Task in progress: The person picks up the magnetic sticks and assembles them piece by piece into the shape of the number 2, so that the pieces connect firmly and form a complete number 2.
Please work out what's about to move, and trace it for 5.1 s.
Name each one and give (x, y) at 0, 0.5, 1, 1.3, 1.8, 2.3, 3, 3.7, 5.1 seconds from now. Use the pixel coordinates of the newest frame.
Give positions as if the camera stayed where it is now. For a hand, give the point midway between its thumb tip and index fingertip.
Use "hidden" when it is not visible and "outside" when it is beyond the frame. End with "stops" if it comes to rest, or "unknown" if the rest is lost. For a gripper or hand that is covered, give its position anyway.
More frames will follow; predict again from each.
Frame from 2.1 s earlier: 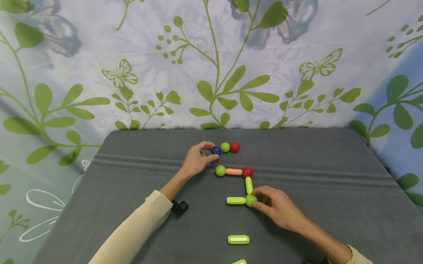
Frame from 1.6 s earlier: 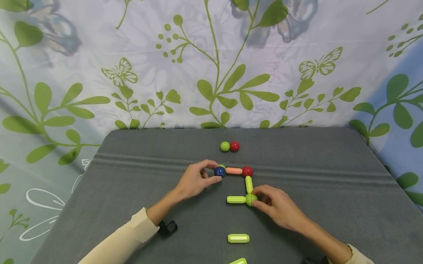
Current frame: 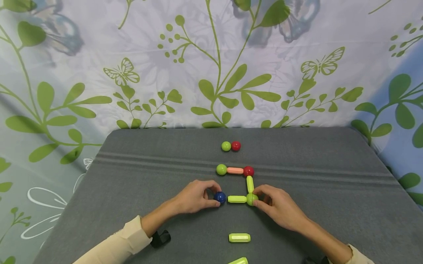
lime green magnetic stick: (239, 238) (239, 238) (239, 238) (239, 238) (239, 238) (239, 238) (240, 238) (221, 217) (211, 207)
left hand: (223, 200) (225, 202) (225, 200) (225, 201) (237, 219) (247, 242) (246, 240) (225, 217) (214, 204)

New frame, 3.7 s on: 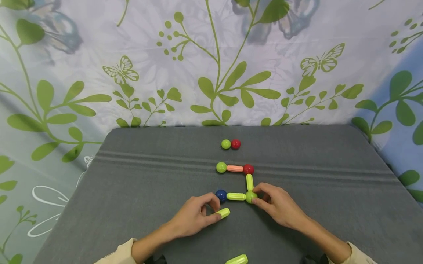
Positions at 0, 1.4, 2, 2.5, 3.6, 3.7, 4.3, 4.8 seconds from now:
lime green magnetic stick: (221, 215) (210, 205) (222, 213) stops
left hand: (225, 215) (214, 202) (227, 212) (228, 211) (225, 210) (225, 209) (222, 183) (224, 147)

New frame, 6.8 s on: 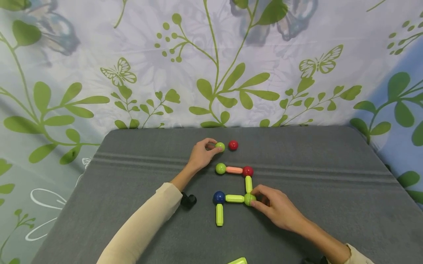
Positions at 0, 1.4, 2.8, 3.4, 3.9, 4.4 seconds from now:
green magnetic ball: (220, 147) (216, 228) (217, 236) stops
left hand: (223, 146) (219, 227) (226, 236) (224, 235) (226, 232) (227, 230)

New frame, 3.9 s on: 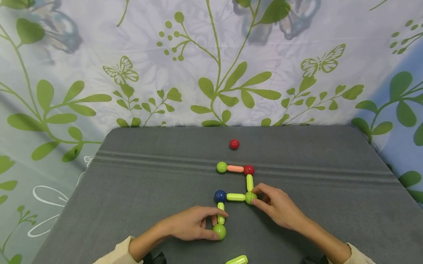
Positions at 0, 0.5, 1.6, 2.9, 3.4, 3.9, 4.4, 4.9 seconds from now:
right hand: (253, 200) (253, 200) (253, 199) (255, 212) (241, 251) (239, 258) stops

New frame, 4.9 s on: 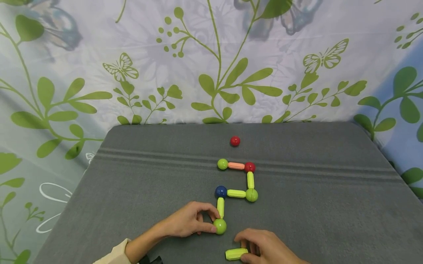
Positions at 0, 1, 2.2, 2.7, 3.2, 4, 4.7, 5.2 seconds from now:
lime green magnetic stick: (237, 254) (237, 226) (237, 231) (236, 228) stops
right hand: (240, 253) (241, 225) (239, 232) (239, 229) (249, 180) (240, 140) stops

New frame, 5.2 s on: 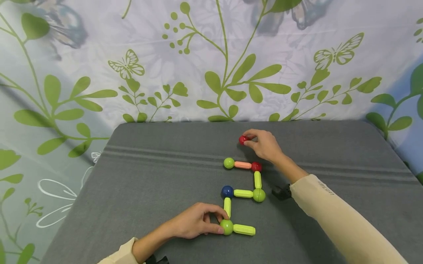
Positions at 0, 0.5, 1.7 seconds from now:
red magnetic ball: (243, 140) (252, 179) (262, 231)
right hand: (247, 141) (257, 182) (266, 234)

